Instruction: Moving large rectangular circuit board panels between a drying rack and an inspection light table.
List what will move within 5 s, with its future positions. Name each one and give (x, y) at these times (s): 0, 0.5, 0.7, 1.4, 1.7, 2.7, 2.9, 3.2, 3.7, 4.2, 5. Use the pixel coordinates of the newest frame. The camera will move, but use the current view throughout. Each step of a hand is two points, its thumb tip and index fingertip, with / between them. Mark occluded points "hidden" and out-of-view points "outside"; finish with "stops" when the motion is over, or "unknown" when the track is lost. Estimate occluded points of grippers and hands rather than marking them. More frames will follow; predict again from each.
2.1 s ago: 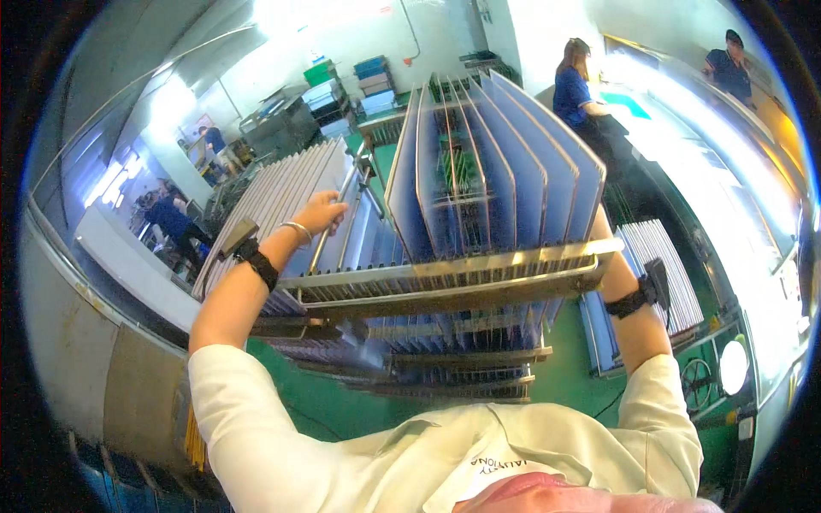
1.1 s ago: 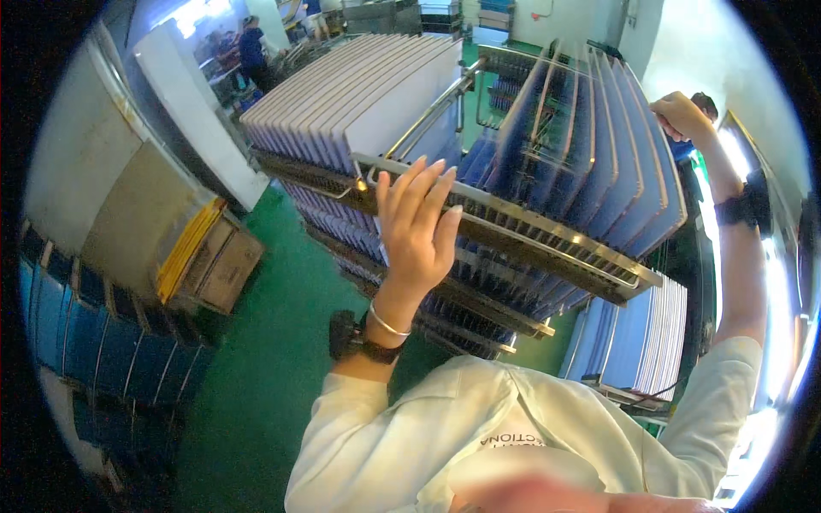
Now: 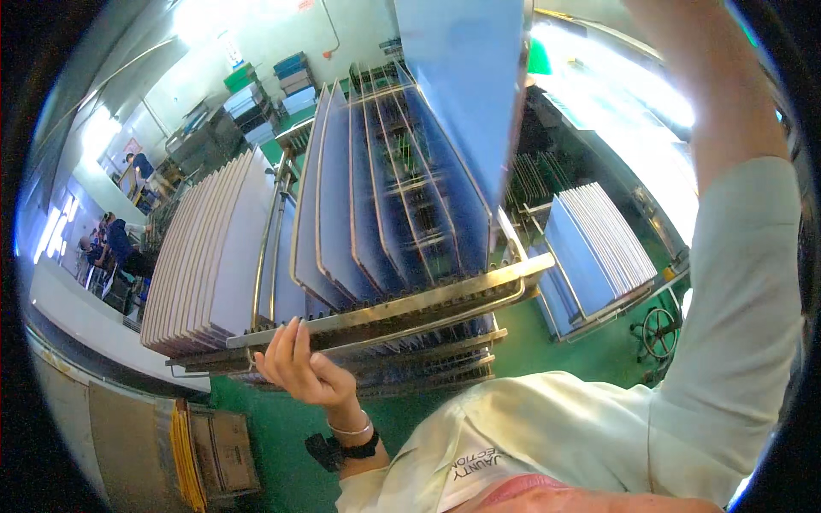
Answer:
large pale blue circuit board panel: (468, 83) (727, 170) (753, 226) (710, 211) (710, 220) (741, 227) (741, 222) (755, 224) (758, 243) (746, 247) (719, 233)
left hand: (311, 359)/(300, 329) (580, 343)/(587, 339) (599, 243)/(623, 256) (654, 218)/(659, 222) (670, 228)/(673, 242) (720, 204)/(713, 221) (704, 171)/(705, 182) (726, 181)/(726, 190) (749, 215)/(743, 226) (717, 197)/(713, 201) (685, 245)/(679, 232)
right hand: outside (724, 53)/(722, 60) (758, 125)/(753, 129) (735, 242)/(730, 247) (742, 256)/(739, 260) (747, 252)/(745, 251) (744, 251)/(734, 246) (765, 295)/(745, 280) (752, 304)/(750, 308) (755, 328)/(752, 330) (740, 207)/(733, 212)

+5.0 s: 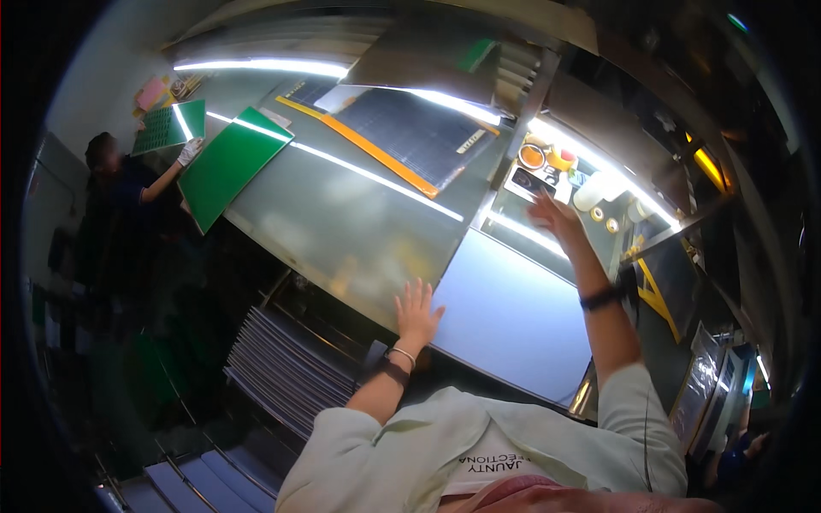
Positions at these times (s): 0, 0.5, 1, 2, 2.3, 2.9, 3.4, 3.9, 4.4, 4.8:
large pale blue circuit board panel: (426, 58) (426, 73) (350, 250) (309, 293) (301, 233) (325, 278) (330, 272) (329, 270) (347, 244) (364, 255)
clear film with dense line pattern: hidden hidden hidden hidden (301, 232) (326, 277) (331, 272) (331, 268) (286, 167) (291, 206)
clear film with dark circuit pattern: (426, 58) (423, 73) (347, 253) (305, 297) hidden hidden hidden hidden hidden hidden
left hand: (442, 307)/(426, 284) (403, 276)/(410, 273) (335, 314)/(341, 296) (322, 330)/(332, 316) (295, 320)/(308, 315) (311, 326)/(338, 302) (319, 324)/(345, 297) (316, 323)/(345, 294) (346, 295)/(349, 299) (356, 296)/(337, 307)
right hand: (547, 194)/(533, 201) (485, 122)/(479, 117) (478, 255)/(476, 246) (396, 346)/(371, 333) (396, 215)/(388, 220) (385, 351)/(386, 327) (385, 353)/(375, 337) (387, 317)/(387, 315) (322, 109)/(313, 110) (339, 193)/(328, 194)

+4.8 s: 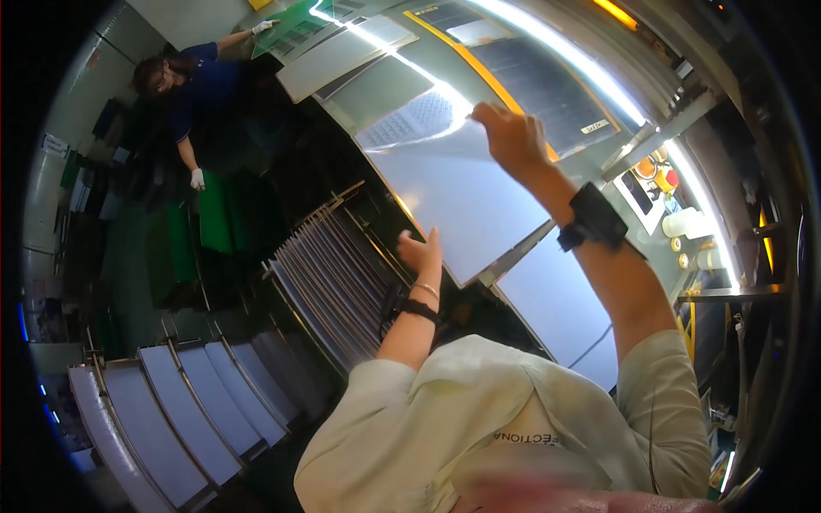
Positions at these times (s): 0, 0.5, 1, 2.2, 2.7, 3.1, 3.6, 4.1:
large pale blue circuit board panel: (455, 192) (451, 177) (455, 195) (443, 171) stops
clear film with dense line pattern: (430, 113) (457, 64) (510, 106) (525, 230) (560, 303) (568, 316) stops
left hand: (434, 230)/(409, 234) (442, 203)/(407, 170) (442, 201)/(410, 170) (423, 148)/(424, 149) (511, 222)/(509, 220) (537, 233)/(539, 232) (547, 226)/(547, 226) (542, 227)/(538, 226)
right hand: (489, 119)/(476, 116) (542, 77)/(533, 74) (565, 155)/(556, 148) (613, 312)/(614, 300) (578, 393)/(589, 383) (573, 412)/(570, 411) (577, 404)/(578, 410) (577, 406)/(578, 412)

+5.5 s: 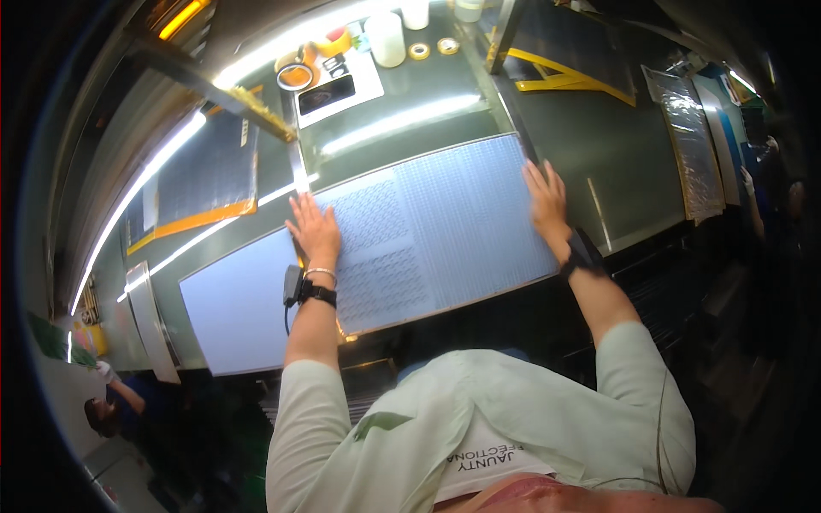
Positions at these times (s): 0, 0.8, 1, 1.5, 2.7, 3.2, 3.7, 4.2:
large pale blue circuit board panel: (241, 305) (241, 305) (241, 305) (241, 305) (261, 306) (181, 297) (252, 333) (260, 354)
left hand: (331, 210)/(311, 193) (325, 216)/(301, 203) (348, 294)/(322, 291) (352, 327)/(361, 331) (325, 329)/(330, 321) (240, 409)/(243, 366) (282, 361)/(275, 334) (295, 395)/(281, 360)
right hand: (538, 191)/(529, 168) (560, 282)/(554, 257) (561, 287)/(561, 260) (527, 279)/(507, 260) (335, 209)/(334, 221) (224, 286)/(217, 283) (340, 359)/(321, 348) (329, 371)/(321, 360)

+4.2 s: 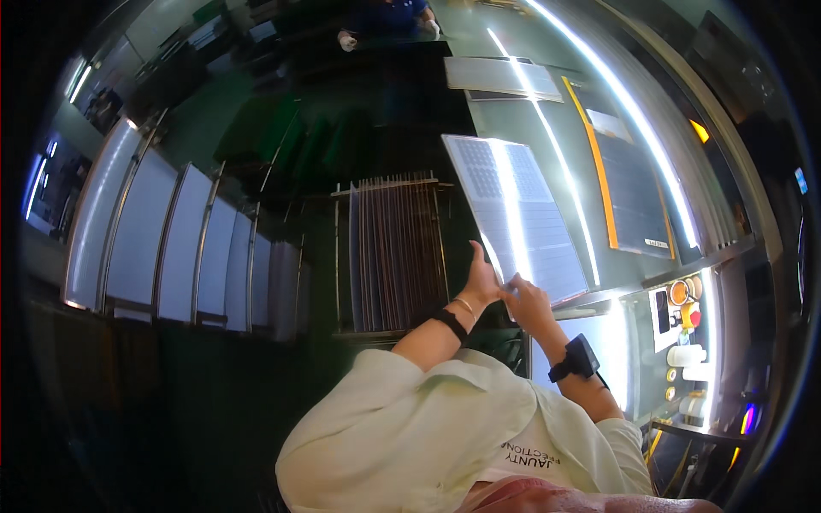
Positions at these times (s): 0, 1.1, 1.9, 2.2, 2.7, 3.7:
large pale blue circuit board panel: (516, 218) (438, 214) (315, 309) (355, 238) (470, 248) (437, 290)
clear film with dark circuit pattern: (516, 218) (621, 168) (457, 272) (380, 244) (506, 285) (489, 322)
left hand: (475, 240)/(516, 243) (384, 243)/(385, 245) (269, 366)/(269, 357) (303, 324)/(303, 305) (425, 304)/(430, 281) (379, 224)/(377, 245)
right hand: (508, 291)/(516, 285) (739, 205)/(736, 200) (640, 345)/(639, 351) (459, 360)/(461, 343) (532, 143)/(540, 124) (421, 183)/(432, 185)

